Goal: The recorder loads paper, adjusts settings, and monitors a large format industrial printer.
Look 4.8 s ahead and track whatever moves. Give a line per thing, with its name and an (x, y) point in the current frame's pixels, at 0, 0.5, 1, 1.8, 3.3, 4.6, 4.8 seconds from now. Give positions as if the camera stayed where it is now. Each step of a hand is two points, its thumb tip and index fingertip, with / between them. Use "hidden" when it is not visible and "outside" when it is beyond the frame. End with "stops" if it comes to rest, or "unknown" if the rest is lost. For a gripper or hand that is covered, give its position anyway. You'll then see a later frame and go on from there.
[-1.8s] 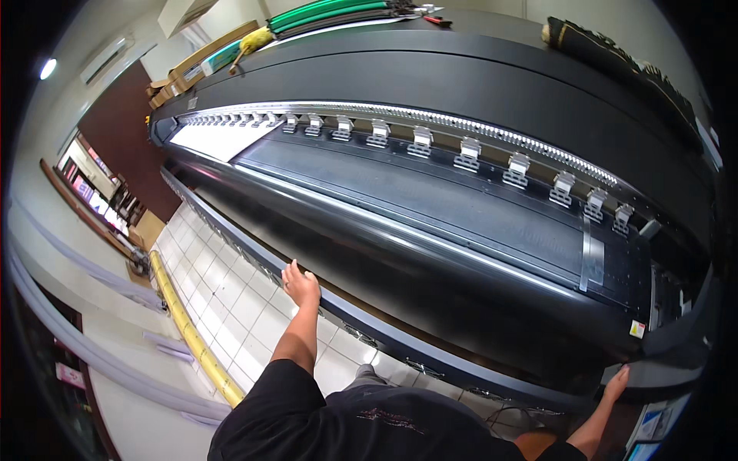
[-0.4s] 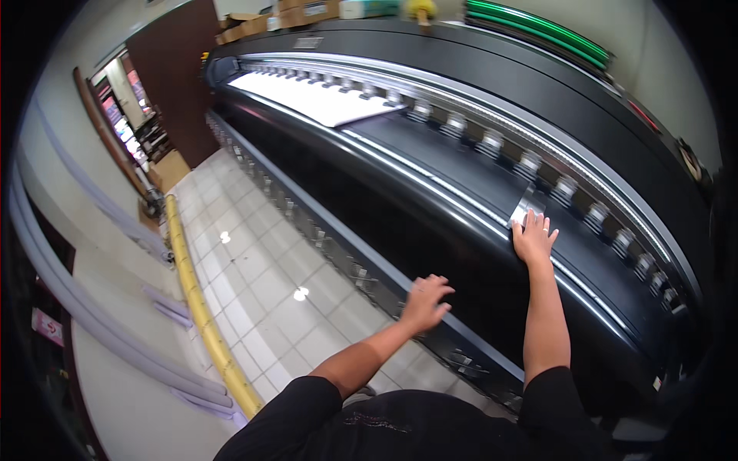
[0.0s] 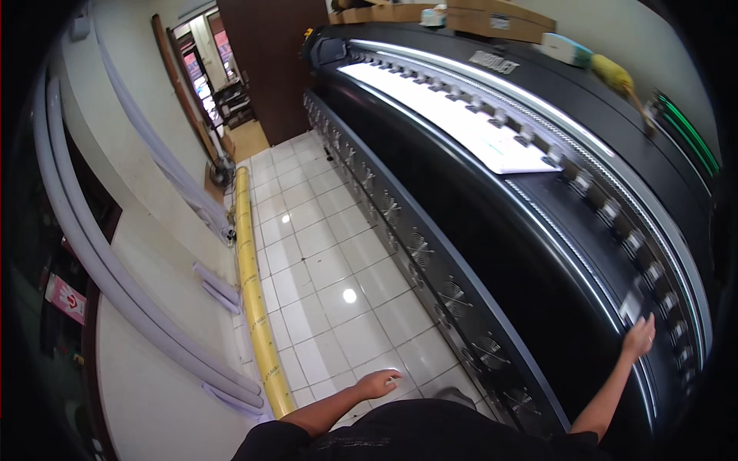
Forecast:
left hand: (400, 385)/(404, 376) (272, 322)/(269, 314) (254, 271)/(253, 275) (286, 120)/(286, 122) (301, 56)/(302, 53) (408, 120)/(415, 112) (430, 133)/(435, 124)
right hand: (644, 322)/(653, 314) (428, 150)/(422, 147) (337, 129)/(337, 124) (314, 102)/(318, 99) (316, 97)/(319, 97) (249, 258)/(247, 261) (272, 284)/(269, 288)

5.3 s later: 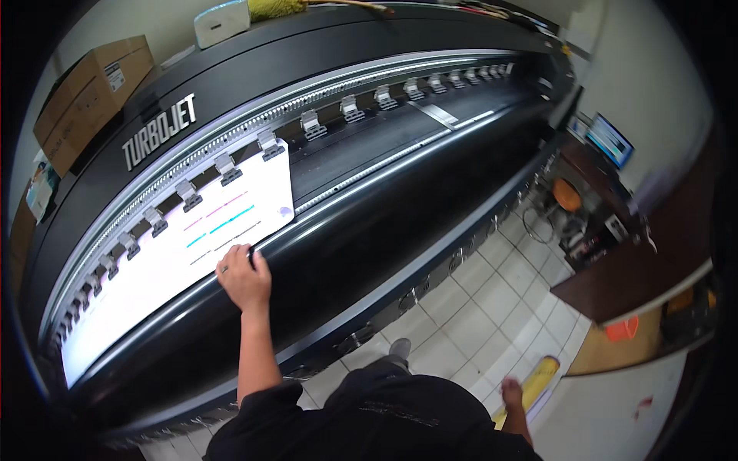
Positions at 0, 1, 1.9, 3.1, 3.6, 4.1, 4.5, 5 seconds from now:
silver metal media guide plate: (438, 114) (438, 114) (438, 114) (438, 114) (438, 114) (438, 114) (438, 114) (389, 130)
small white paper strip: hidden hidden hidden hidden (70, 284) (334, 298) (298, 225) (303, 192)
left hand: (255, 255)/(246, 247) (322, 204)/(310, 197) (348, 205)/(337, 199) (38, 215)/(36, 212) unknown
right hand: (501, 382)/(501, 383) (534, 140)/(530, 136) (221, 144)/(201, 137) (387, 265)/(383, 265) (336, 290)/(329, 291) (349, 291)/(336, 286) (429, 133)/(426, 127) (397, 138)/(399, 130)

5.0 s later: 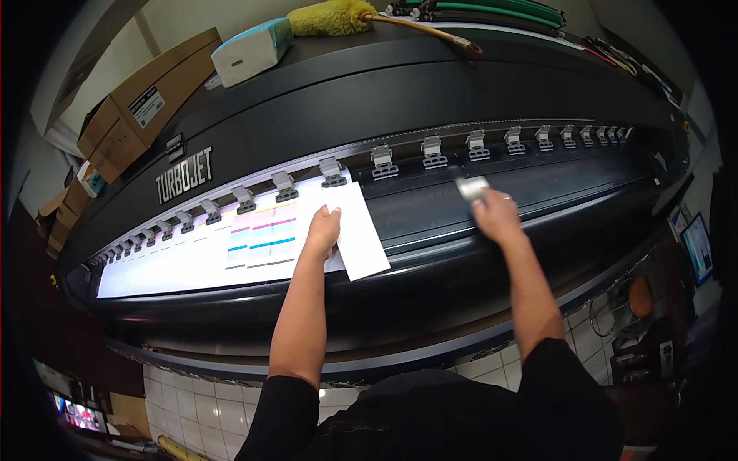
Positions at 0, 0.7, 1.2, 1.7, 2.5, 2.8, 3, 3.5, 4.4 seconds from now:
silver metal media guide plate: (473, 189) (374, 219) (366, 222) (361, 224) (207, 342) hidden hidden hidden hidden
small white paper strip: (359, 230) (352, 224) (348, 225) (276, 291) (191, 426) (159, 386) (130, 333) (109, 285) (113, 279)
left hand: (340, 212)/(342, 216) (345, 207)/(330, 198) (341, 206)/(326, 194) (250, 275)/(244, 267) (186, 429)/(188, 426) (167, 420)/(168, 417) (147, 414)/(146, 411) (115, 359)/(117, 358) (103, 296)/(100, 288)
right hand: (478, 203)/(485, 192) (388, 239)/(390, 220) (383, 245)/(384, 227) (383, 244)/(379, 225) (193, 420)/(192, 415) (158, 380)/(158, 377) (127, 329)/(125, 317) (106, 282)/(106, 270) (111, 278)/(113, 268)

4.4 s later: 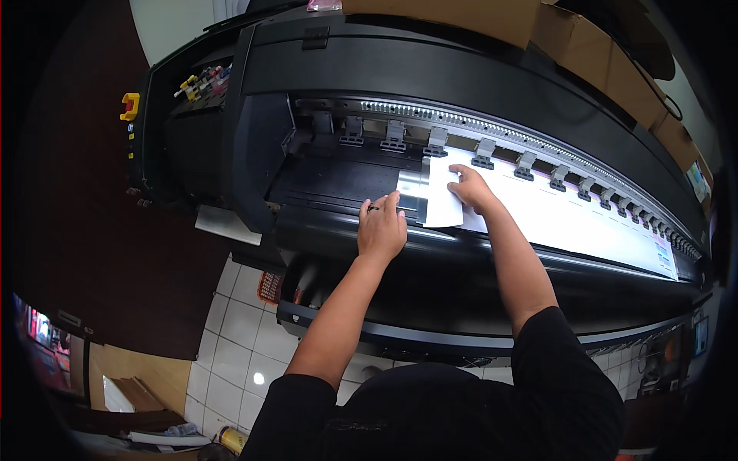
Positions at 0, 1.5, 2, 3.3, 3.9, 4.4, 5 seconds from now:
small white paper strip: (444, 191) (686, 167) hidden hidden hidden hidden hidden
left hand: (399, 213)/(395, 192) (366, 217)/(363, 202) (396, 224)/(391, 212) (441, 254)/(445, 228) (434, 253)/(442, 227) (481, 305)/(486, 286) (660, 337)/(661, 338)
right hand: (449, 188)/(449, 170) (690, 162)/(691, 160) (675, 239)/(675, 233) (497, 329)/(496, 330) (489, 378)/(499, 364) (549, 455)/(555, 449) outside

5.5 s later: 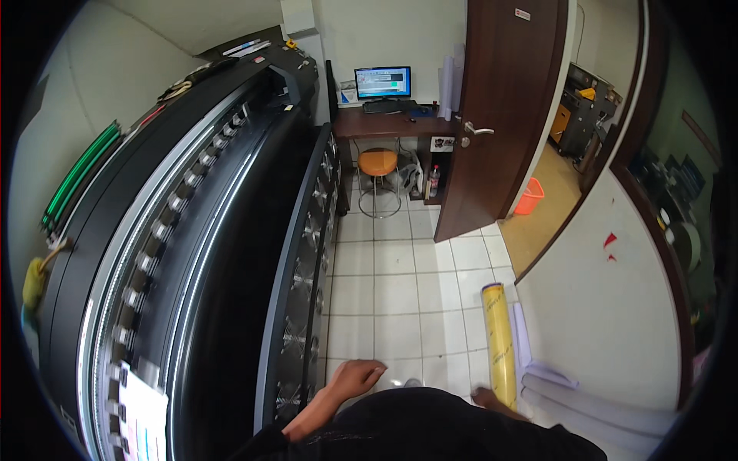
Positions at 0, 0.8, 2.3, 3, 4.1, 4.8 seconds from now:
left hand: (380, 369)/(382, 365) (392, 172)/(393, 171) (367, 133)/(357, 129) stops
right hand: (460, 390)/(464, 387) (423, 186)/(422, 186) (428, 116)/(430, 114) (428, 116)/(430, 114) (421, 116)/(420, 112) (427, 117)/(428, 115)

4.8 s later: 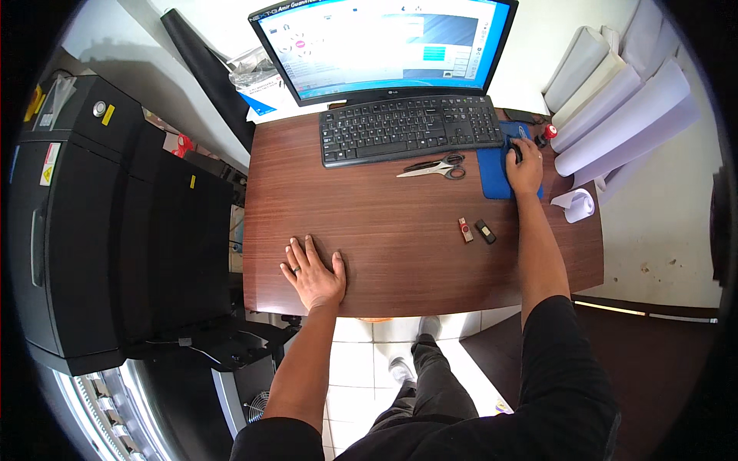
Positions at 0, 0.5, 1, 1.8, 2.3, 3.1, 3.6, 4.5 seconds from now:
right hand: (513, 151)/(516, 140) (515, 149)/(518, 139) (512, 148)/(516, 138) (514, 149)/(518, 139) (514, 148)/(519, 136) (423, 275)/(420, 260) (339, 447)/(337, 444) outside

